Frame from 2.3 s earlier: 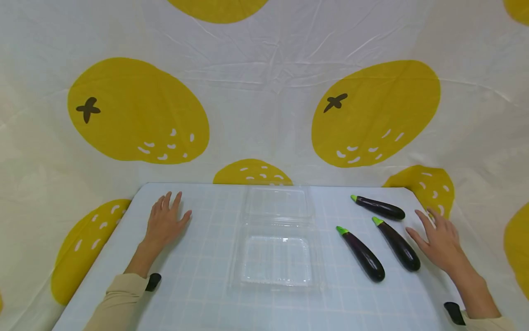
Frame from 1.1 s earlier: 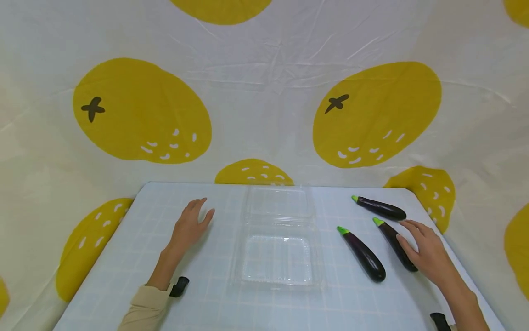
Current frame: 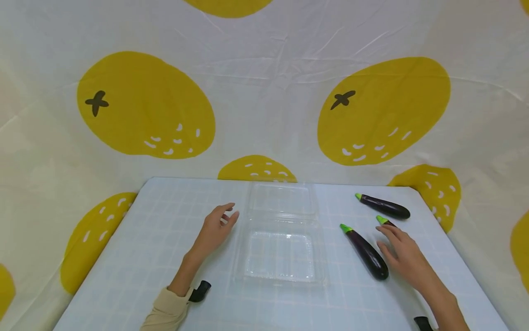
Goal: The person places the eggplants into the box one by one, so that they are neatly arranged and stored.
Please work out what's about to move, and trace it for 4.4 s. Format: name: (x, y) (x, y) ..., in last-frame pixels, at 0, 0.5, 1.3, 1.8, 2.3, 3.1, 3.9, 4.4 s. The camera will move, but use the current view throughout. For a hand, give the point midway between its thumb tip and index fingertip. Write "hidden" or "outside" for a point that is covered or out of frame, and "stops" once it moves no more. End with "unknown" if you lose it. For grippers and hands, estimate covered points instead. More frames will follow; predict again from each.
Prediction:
dark purple eggplant with green stem: (366, 251) (366, 251) (366, 251) (364, 250) (362, 244) (352, 231) (331, 225) (315, 227)
left hand: (235, 212) (240, 216) (244, 223) stops
right hand: (379, 239) (369, 243) (364, 249) (365, 251) (361, 245) (354, 233) (334, 228) (316, 229)

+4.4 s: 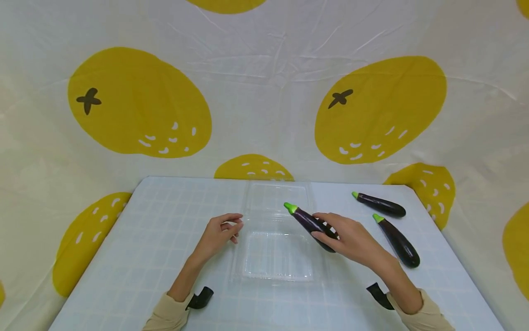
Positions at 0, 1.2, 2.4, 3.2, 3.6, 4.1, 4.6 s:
dark purple eggplant with green stem: (312, 226) (282, 247) (277, 263) stops
right hand: (314, 229) (280, 250) (275, 266) (284, 260) (294, 257) (309, 246) (326, 236)

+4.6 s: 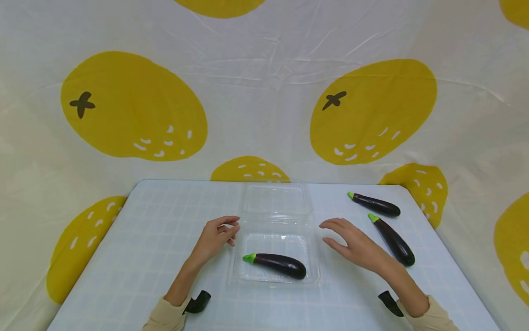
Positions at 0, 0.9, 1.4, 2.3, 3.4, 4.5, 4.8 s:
dark purple eggplant with green stem: (393, 239) (393, 239) (393, 239) (393, 239) (391, 237) (376, 232) (371, 230)
right hand: (322, 237) (351, 231) (371, 230) (393, 238) (396, 242) (381, 239) (376, 237)

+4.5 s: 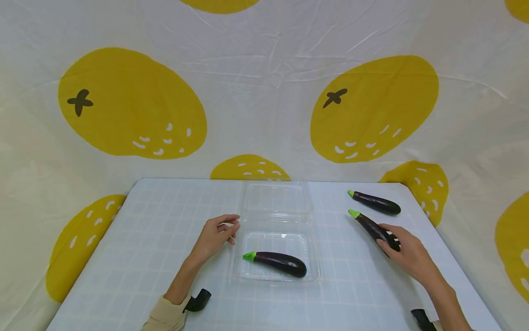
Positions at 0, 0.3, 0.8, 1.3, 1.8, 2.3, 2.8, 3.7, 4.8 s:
dark purple eggplant with green stem: (377, 231) (372, 229) (362, 226) (350, 221) (335, 220) (316, 222) (300, 227) (283, 238) (278, 248)
right hand: (381, 237) (376, 236) (366, 231) (354, 227) (340, 226) (320, 228) (305, 232) (287, 242) (282, 252)

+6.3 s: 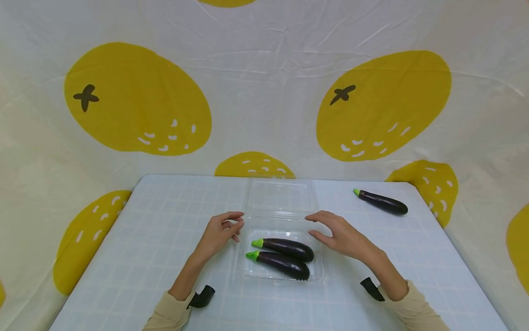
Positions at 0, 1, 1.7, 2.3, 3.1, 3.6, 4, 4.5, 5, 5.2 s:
dark purple eggplant with green stem: (382, 201) (382, 201) (382, 201) (382, 201) (381, 200) (380, 200) (381, 202) (379, 205) (372, 205) (369, 205)
right hand: (308, 230) (338, 207) (360, 200) (370, 197) (377, 199) (378, 201) (379, 203) (379, 207) (374, 209) (371, 209)

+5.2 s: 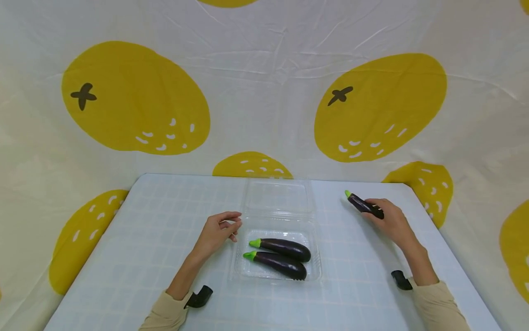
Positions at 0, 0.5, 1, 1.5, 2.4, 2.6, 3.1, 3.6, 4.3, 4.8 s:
dark purple eggplant with green stem: (366, 206) (360, 207) (351, 209) (340, 210) (311, 217) (303, 219) (292, 224) (283, 228) (280, 232) (279, 234)
right hand: (368, 210) (361, 211) (351, 212) (339, 215) (310, 222) (304, 224) (291, 229) (281, 233) (278, 236) (277, 236)

